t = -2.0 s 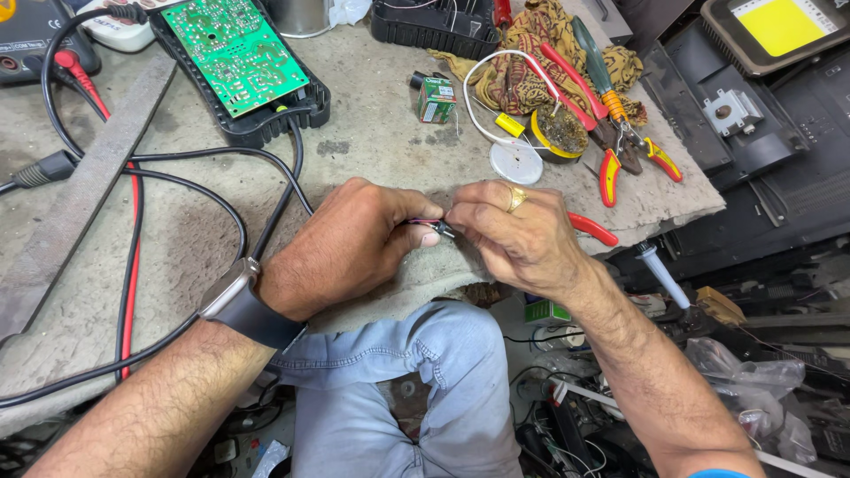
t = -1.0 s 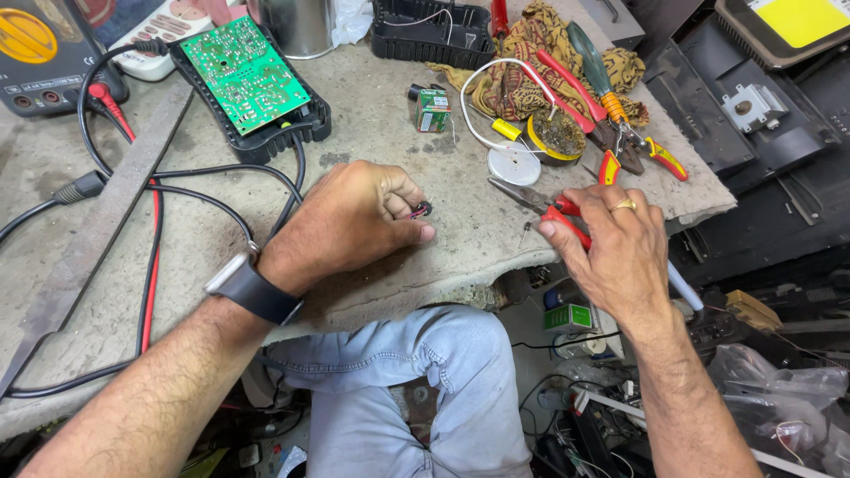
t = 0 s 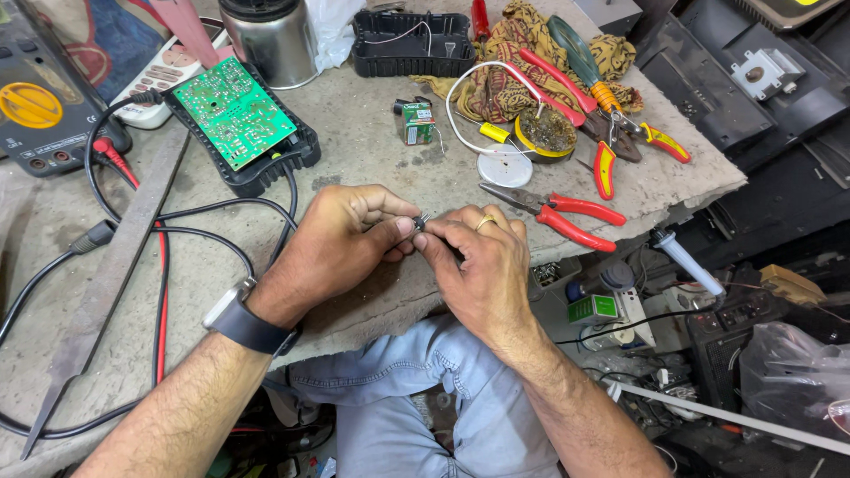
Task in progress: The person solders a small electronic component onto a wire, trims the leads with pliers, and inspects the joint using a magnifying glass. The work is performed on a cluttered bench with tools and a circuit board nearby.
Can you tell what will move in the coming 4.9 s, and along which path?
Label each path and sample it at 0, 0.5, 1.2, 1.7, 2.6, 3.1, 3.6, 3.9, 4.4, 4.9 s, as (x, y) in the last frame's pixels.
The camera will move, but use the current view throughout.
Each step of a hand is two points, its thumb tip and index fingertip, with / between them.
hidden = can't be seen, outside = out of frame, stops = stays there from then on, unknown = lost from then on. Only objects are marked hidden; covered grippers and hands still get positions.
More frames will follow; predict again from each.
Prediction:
black cable with small connector end: (417, 223) (424, 234) (416, 237) (415, 224) (436, 230) (438, 226) stops
soldering iron with light blue handle: (673, 248) (675, 250) (766, 315) (688, 178) (670, 134) (620, 277) (559, 307) (556, 305) (550, 305) (548, 307)
left hand: (408, 224)/(418, 222) (413, 242)/(423, 230) (400, 238)/(416, 222) (404, 239)/(417, 218) (428, 237)/(432, 225) (430, 235)/(430, 224) stops
right hand: (418, 240)/(424, 227) (729, 287)/(678, 283) (822, 350)/(786, 358) (703, 176)/(716, 161) (684, 125)/(687, 120) (655, 293)/(652, 268) (573, 323)/(583, 296) (568, 322)/(578, 295) stops

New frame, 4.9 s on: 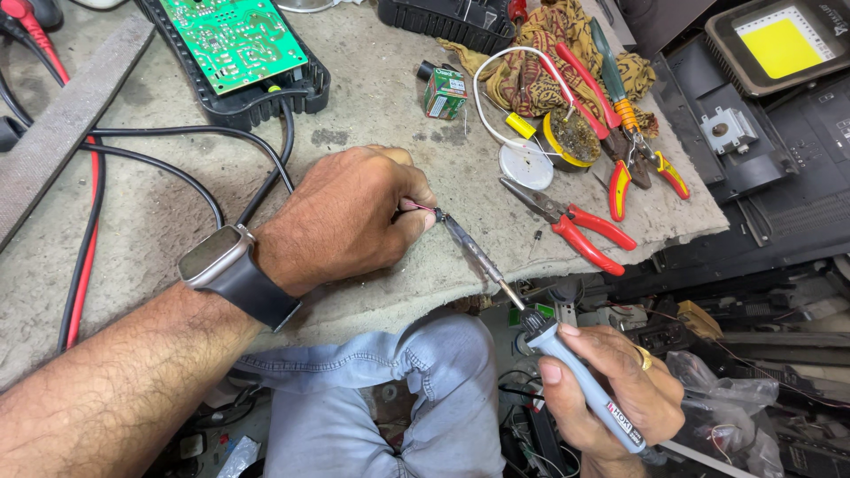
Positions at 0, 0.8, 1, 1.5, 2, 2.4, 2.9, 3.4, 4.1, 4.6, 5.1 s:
soldering iron with light blue handle: (539, 329) (536, 332) (536, 335) (508, 346) (499, 349) (500, 349) (500, 347) (502, 347) (512, 345) (505, 344) (517, 343)
right hand: (552, 350)/(572, 320) (546, 355)/(568, 326) (545, 356)/(567, 327) (509, 377)/(540, 348) (498, 380)/(530, 352) (497, 381)/(529, 352) (500, 378)/(531, 349) (501, 380)/(531, 350) (516, 374)/(547, 348) (511, 372)/(538, 348) (521, 369)/(547, 342)

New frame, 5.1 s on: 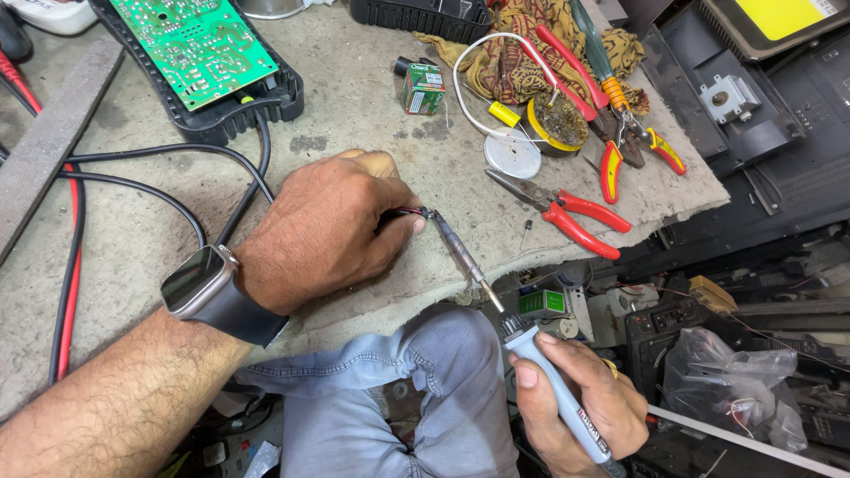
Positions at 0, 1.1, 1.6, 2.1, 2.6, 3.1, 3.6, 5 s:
soldering iron with light blue handle: (518, 333) (553, 286) (555, 280) (546, 306) (526, 322) (519, 326) stops
right hand: (524, 359)/(548, 331) (602, 296)/(575, 289) (613, 285)/(578, 283) (577, 329)/(575, 304) (538, 348)/(556, 320) (529, 357)/(548, 326) stops

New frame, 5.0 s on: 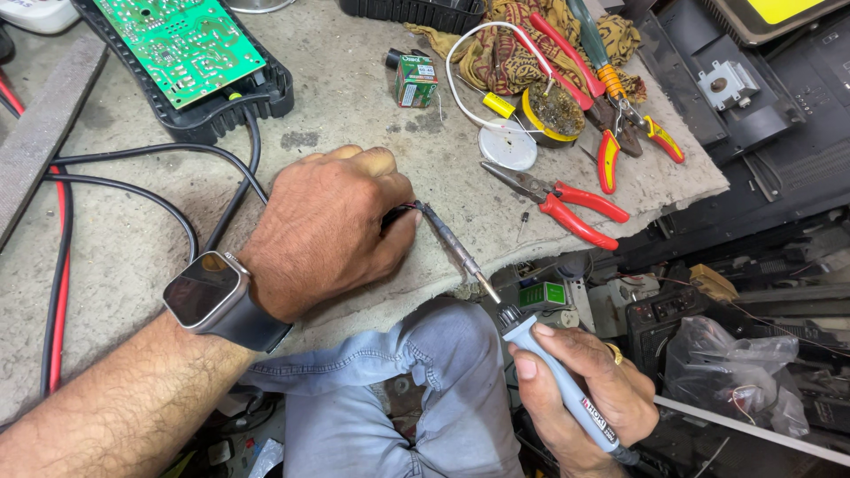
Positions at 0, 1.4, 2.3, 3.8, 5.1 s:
black cable with small connector end: (414, 204) (417, 213) (422, 217) (432, 244) (434, 248)
red-handled needle-nose pliers: (552, 198) (552, 198) (588, 252) (512, 285) (517, 284)
soldering iron with light blue handle: (517, 325) (636, 250) hidden (647, 248) (647, 248)
left hand: (410, 222)/(393, 213) (409, 229)/(402, 209) (420, 235)/(408, 214) (421, 263)/(426, 241) (423, 263)/(419, 250)
right hand: (526, 352)/(544, 324) (654, 251)/(628, 255) (580, 303)/(582, 257) (519, 304)/(537, 271) (526, 290)/(549, 275)

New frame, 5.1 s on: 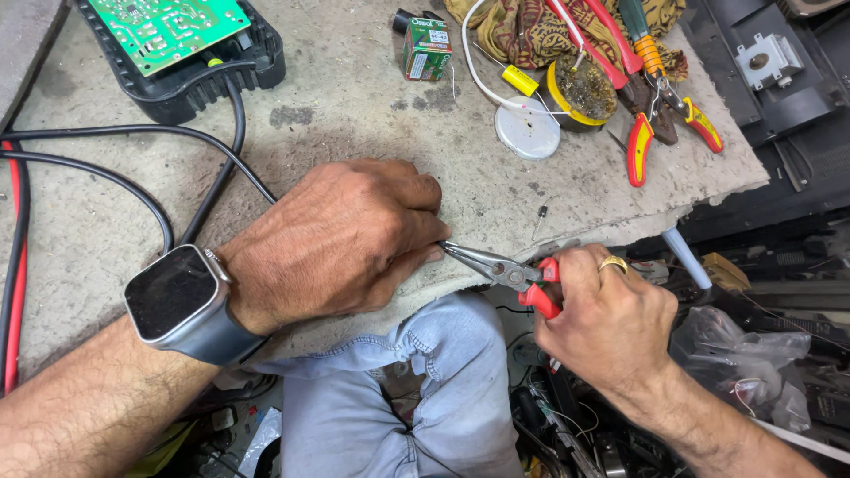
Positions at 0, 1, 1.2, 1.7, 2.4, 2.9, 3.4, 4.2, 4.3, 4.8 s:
black cable with small connector end: (441, 244) (453, 246) (453, 246) (458, 242) (454, 249) (456, 246) (454, 248) (450, 236) (449, 237) (445, 230)
red-handled needle-nose pliers: (531, 281) (534, 294) (537, 291) (548, 272) (537, 295) (551, 277) (542, 290) (565, 292) (563, 294) (557, 283)
left hand: (428, 261)/(424, 246) (437, 262)/(428, 238) (429, 257)/(429, 235) (431, 260)/(435, 233) (434, 260)/(435, 238) (427, 260)/(433, 236) (438, 263)/(437, 238) (442, 258)/(445, 228) (444, 261)/(449, 228) (439, 244)/(442, 222)
right hand: (540, 286)/(567, 272) (550, 340)/(554, 317) (554, 330)/(553, 304) (557, 278)/(578, 264) (551, 339)/(558, 315) (565, 282)/(590, 274) (557, 324)/(562, 301) (565, 332)/(594, 268) (559, 329)/(592, 268) (557, 308)/(586, 253)

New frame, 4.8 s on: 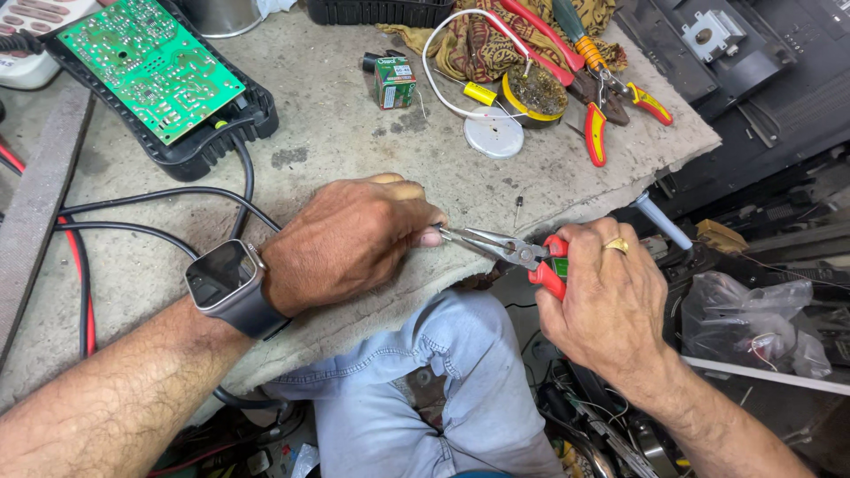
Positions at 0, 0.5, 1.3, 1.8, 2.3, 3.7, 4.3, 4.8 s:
black cable with small connector end: (437, 230) (440, 231) (437, 236) (437, 255) (433, 254) (436, 251) (427, 239) (429, 234)
red-handled needle-nose pliers: (542, 259) (532, 256) (531, 255) (525, 268) (523, 268) (531, 274) (552, 257) (542, 247)
left hand: (434, 243)/(434, 224) (433, 244)/(437, 226) (439, 254)/(434, 228) (443, 277)/(437, 257) (439, 277)/(436, 252) (439, 274)/(431, 250) (428, 258)/(432, 235) (428, 248)/(430, 234)
right hand: (551, 286)/(565, 231) (540, 278)/(554, 231) (543, 255)/(555, 228) (546, 246)/(554, 240) (536, 268)/(543, 252) (560, 317)/(546, 266) (562, 276)/(575, 232) (544, 264)/(557, 217)

